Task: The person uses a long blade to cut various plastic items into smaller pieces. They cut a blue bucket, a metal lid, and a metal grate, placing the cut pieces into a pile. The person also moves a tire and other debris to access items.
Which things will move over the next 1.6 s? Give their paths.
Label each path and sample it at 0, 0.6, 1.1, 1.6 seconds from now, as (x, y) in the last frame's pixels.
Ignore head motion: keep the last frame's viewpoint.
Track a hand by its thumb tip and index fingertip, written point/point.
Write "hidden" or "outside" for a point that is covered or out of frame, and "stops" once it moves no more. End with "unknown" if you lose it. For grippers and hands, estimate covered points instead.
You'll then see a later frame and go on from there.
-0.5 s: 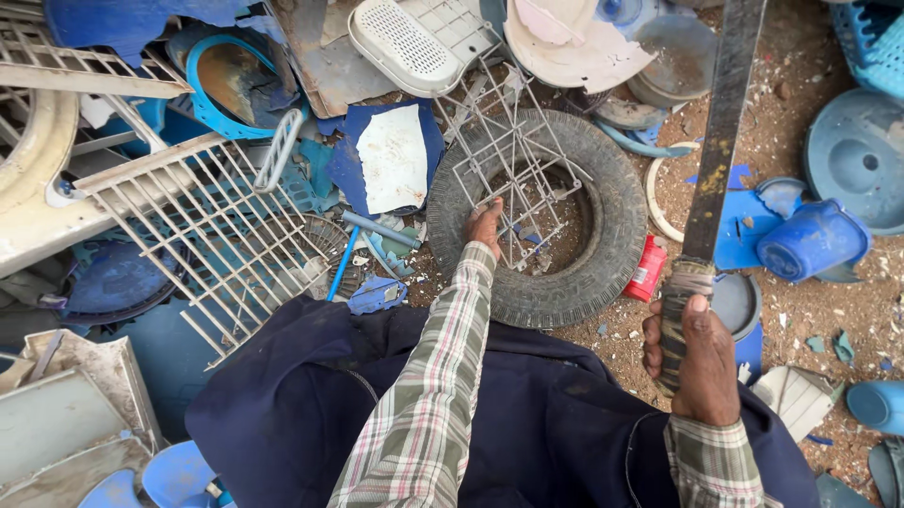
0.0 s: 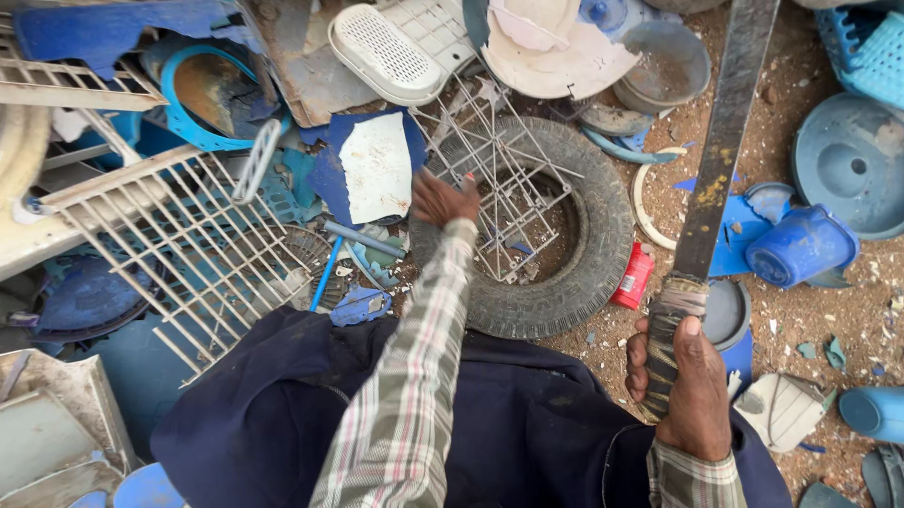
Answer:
long machete: (710, 190) (669, 179) (676, 183) (694, 210)
grey wire rack: (497, 176) (446, 185) hidden hidden
left hand: (476, 178)/(418, 170) (367, 147)/(355, 131) (381, 117)/(376, 75) (389, 76)/(395, 50)
right hand: (698, 319)/(645, 323) (674, 308)/(627, 315) (682, 328)/(641, 333) (699, 372)/(661, 378)

